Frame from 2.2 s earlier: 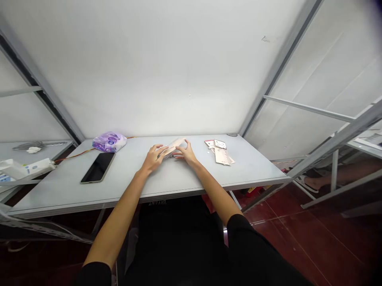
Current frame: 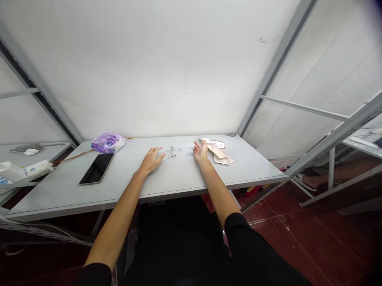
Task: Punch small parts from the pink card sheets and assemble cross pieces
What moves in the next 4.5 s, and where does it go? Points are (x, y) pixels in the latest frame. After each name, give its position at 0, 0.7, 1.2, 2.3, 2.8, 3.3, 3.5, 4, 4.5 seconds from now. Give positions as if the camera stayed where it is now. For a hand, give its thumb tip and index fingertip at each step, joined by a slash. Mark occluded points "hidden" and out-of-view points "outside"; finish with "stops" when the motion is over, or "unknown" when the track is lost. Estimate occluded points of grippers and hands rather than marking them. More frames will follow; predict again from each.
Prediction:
pink card packet with green end: (213, 149) (214, 149) hidden (177, 148) (168, 152) (161, 148) stops
left hand: (164, 154)/(163, 148) (169, 164)/(162, 153) (163, 157)/(160, 156) (166, 155)/(158, 156) (162, 158)/(157, 161) (159, 157)/(154, 159) (159, 157)/(154, 160) (157, 155)/(152, 158) (156, 154)/(153, 157)
right hand: (204, 140)/(201, 140) (175, 161)/(183, 147) unknown

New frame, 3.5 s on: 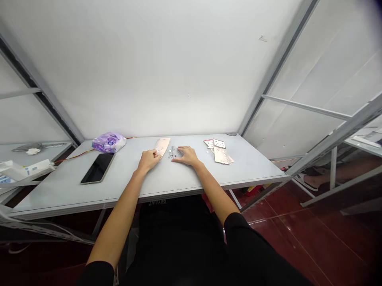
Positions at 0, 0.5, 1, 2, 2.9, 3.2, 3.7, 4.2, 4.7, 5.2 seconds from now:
pink card packet with white label: (220, 152) (220, 152) (220, 152) (220, 152) (220, 152) (220, 152) (221, 153) (204, 142) (175, 149) (166, 147)
pink card packet with green end: (161, 148) (160, 147) (160, 146) (170, 150) (148, 147) (140, 147) (139, 150) stops
left hand: (159, 156)/(154, 159) (157, 154)/(153, 157) (157, 154)/(153, 156) (164, 157)/(164, 155) (153, 157)/(151, 153) (147, 156)/(149, 155) (148, 158)/(150, 156) (156, 154)/(157, 153) (168, 160)/(163, 161) (158, 154)/(154, 157)
right hand: (172, 161)/(176, 151) (174, 156)/(175, 154) (178, 146)/(177, 148) (170, 155)/(168, 156) (196, 138)/(203, 133) (209, 140)/(216, 140) (214, 142)/(217, 140) (199, 138)/(201, 138) (170, 155)/(171, 153) (177, 155)/(177, 148)

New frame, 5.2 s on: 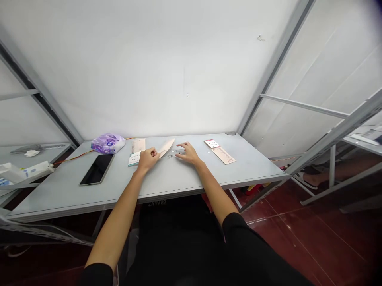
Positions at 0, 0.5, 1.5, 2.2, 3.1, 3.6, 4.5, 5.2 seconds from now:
left hand: (158, 155)/(153, 157) (156, 153)/(152, 156) (155, 153)/(151, 156) (159, 153)/(159, 152) (159, 154)/(160, 153) stops
right hand: (177, 155)/(177, 148) (176, 155)/(174, 155) (178, 149)/(176, 150) (172, 150)/(174, 148) (173, 153)/(171, 151) (172, 157)/(169, 156) (172, 153)/(170, 152) (172, 152)/(169, 150)

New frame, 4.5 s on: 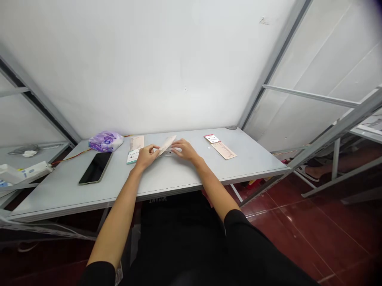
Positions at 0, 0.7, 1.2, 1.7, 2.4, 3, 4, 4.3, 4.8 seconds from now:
pink card packet with red end: (221, 147) (221, 147) (221, 147) (221, 147) (220, 144) (169, 145) (162, 144) (168, 146) (169, 148)
pink card packet with white label: (166, 146) (167, 148) (151, 133) (143, 141) (142, 143) (139, 147) stops
thin metal pin with dark tip: (170, 149) (170, 149) (170, 149) (170, 149) (170, 149) hidden (177, 142) hidden hidden
left hand: (159, 151)/(159, 150) (161, 151)/(161, 151) (146, 142)/(147, 140) (143, 150)/(141, 145) (148, 151)/(145, 148) (167, 156)/(165, 151) (158, 149)/(159, 149) (160, 150)/(162, 150) (161, 150)/(163, 150)
right hand: (171, 150)/(169, 149) (171, 148)/(167, 147) (207, 133)/(212, 132) unknown

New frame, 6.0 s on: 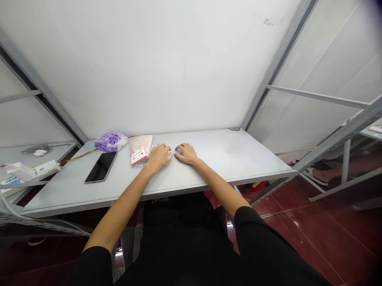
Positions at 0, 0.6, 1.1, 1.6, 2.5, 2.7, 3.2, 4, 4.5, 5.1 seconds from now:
pink card packet with red end: (140, 151) (140, 151) (140, 151) (151, 149) (170, 145) (170, 146) (168, 146) (166, 144) (156, 141) (196, 132)

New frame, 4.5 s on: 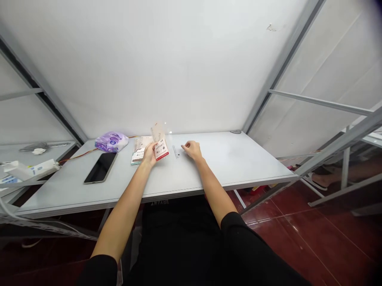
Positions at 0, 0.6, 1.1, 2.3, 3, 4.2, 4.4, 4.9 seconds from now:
pink card packet with red end: (159, 142) (200, 134) (219, 150) stops
pink card packet with white label: (142, 148) (142, 148) (146, 146) (172, 143) (168, 142) (184, 138) (208, 139) (222, 146)
pink card packet with green end: (137, 154) (137, 154) (137, 154) (137, 154) (137, 154) (137, 154) (142, 147) (153, 146)
left hand: (158, 143)/(158, 143) (159, 141)/(159, 140) (149, 148)/(149, 146) (166, 147)/(165, 141) (169, 150)/(165, 144) (157, 147)/(155, 143) (151, 154)/(145, 150) (149, 147)/(150, 143)
right hand: (182, 144)/(185, 147) (197, 137)/(196, 138) (196, 138)/(194, 139) (173, 144)/(178, 136) (185, 141)/(189, 136) (186, 135)/(185, 139) (202, 139)/(201, 137) (206, 142)/(202, 137)

